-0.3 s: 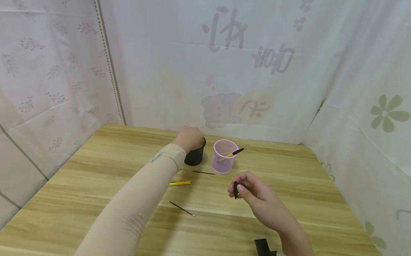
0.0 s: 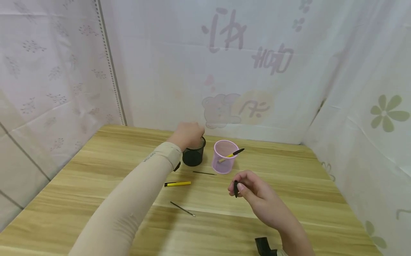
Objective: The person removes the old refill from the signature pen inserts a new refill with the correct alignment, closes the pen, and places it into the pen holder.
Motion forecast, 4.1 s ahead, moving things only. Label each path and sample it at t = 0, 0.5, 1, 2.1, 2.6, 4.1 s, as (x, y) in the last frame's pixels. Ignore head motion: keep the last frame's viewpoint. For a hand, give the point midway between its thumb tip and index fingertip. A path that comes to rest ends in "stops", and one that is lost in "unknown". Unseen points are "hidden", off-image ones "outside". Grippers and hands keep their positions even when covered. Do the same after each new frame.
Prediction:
black pen grip section: (236, 188) (237, 189) (237, 187) (223, 194) (225, 195) (226, 196)
thin black pen refill: hidden (204, 137) (209, 142) (209, 191) stops
left hand: (205, 139) (217, 132) (218, 145) (215, 193) (217, 193) (208, 175)
right hand: (241, 185) (242, 185) (241, 183) (223, 194) (225, 196) (224, 192)

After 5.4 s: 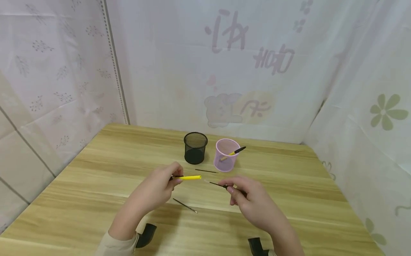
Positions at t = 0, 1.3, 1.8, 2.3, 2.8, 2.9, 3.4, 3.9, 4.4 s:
yellow pen barrel: (187, 178) (203, 187) (203, 188) (195, 180) (195, 180) (196, 180) (196, 180) (199, 181) (194, 178)
black pen grip section: (232, 188) (229, 190) (228, 193) (222, 183) (223, 181) (223, 181) (224, 180) (225, 182) (220, 179)
left hand: (189, 180) (204, 188) (207, 190) (201, 181) (201, 181) (202, 181) (202, 181) (203, 184) (198, 179)
right hand: (230, 189) (228, 188) (229, 183) (236, 186) (236, 183) (236, 184) (234, 183) (240, 185) (234, 180)

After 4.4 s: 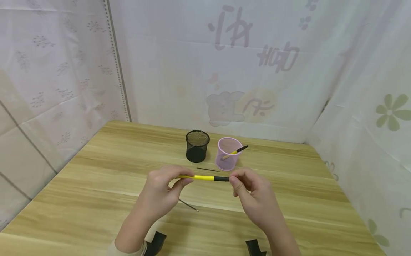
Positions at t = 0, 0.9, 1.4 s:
yellow pen barrel: (196, 177) (223, 135) (226, 154)
black pen grip section: (223, 178) (244, 134) (234, 152)
left hand: (200, 178) (195, 166) (196, 185)
right hand: (236, 180) (250, 136) (245, 148)

